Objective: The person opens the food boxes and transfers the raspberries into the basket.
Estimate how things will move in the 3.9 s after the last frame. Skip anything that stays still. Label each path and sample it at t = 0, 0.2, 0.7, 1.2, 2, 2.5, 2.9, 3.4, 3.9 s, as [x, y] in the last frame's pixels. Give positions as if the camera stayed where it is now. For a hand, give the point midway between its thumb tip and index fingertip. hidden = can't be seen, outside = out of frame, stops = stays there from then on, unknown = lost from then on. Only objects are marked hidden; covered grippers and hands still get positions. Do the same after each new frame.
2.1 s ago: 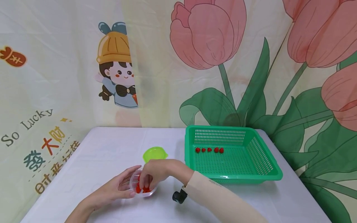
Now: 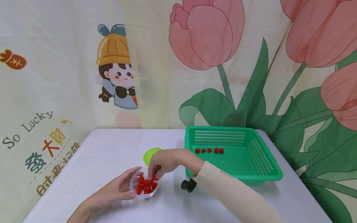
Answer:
small red berry: [155, 179] [163, 169] [189, 146] [212, 137] [224, 140] [227, 143] [228, 147] [228, 150] [228, 151]
right hand: [146, 178] [153, 168] [179, 146] [201, 137] [214, 139] [217, 143] [217, 147] stops

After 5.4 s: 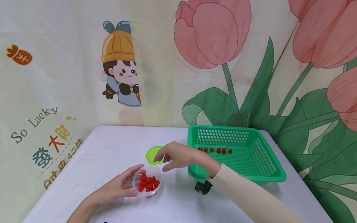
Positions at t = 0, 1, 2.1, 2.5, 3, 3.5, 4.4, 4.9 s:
red berry: hidden hidden hidden hidden [148, 187] [161, 169] [213, 140] [227, 140]
right hand: [150, 166] [140, 181] [138, 192] [138, 190] [141, 186] [152, 170] [203, 141] [217, 140]

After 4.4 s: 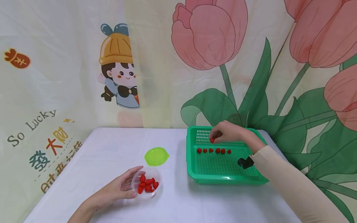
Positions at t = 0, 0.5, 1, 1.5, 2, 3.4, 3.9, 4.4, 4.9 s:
red berry: [212, 141] [226, 140] [231, 142] [234, 146] [234, 150] stops
right hand: [202, 141] [216, 140] [221, 142] [223, 146] [224, 149] [197, 144] [169, 157] [149, 169] [139, 179]

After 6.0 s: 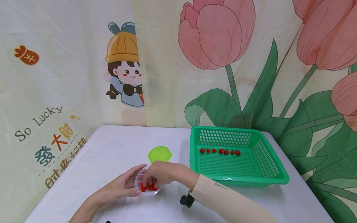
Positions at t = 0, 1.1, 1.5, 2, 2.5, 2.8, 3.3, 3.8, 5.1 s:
red berry: hidden hidden hidden hidden hidden [151, 185] [176, 160] [213, 142] [243, 145]
right hand: [141, 185] [141, 188] [141, 190] [141, 190] [141, 190] [143, 184] [167, 161] [202, 142] [232, 145]

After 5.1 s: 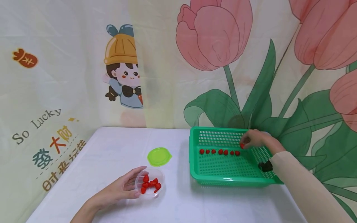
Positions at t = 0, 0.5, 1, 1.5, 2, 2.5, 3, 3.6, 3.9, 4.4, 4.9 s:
red berry: [243, 146] [243, 150] [244, 152] stops
right hand: [231, 146] [232, 149] [233, 150] [233, 150] [223, 143] [188, 147] [155, 166] [140, 177] [139, 181] stops

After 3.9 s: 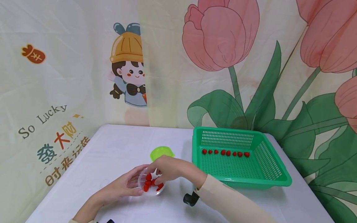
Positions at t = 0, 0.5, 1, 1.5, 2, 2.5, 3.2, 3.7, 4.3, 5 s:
red berry: hidden hidden hidden hidden hidden hidden [155, 186] [158, 180] [192, 157] [206, 158]
right hand: [142, 179] [142, 180] [143, 180] [142, 182] [143, 185] [144, 186] [144, 187] [148, 180] [181, 157] [195, 158]

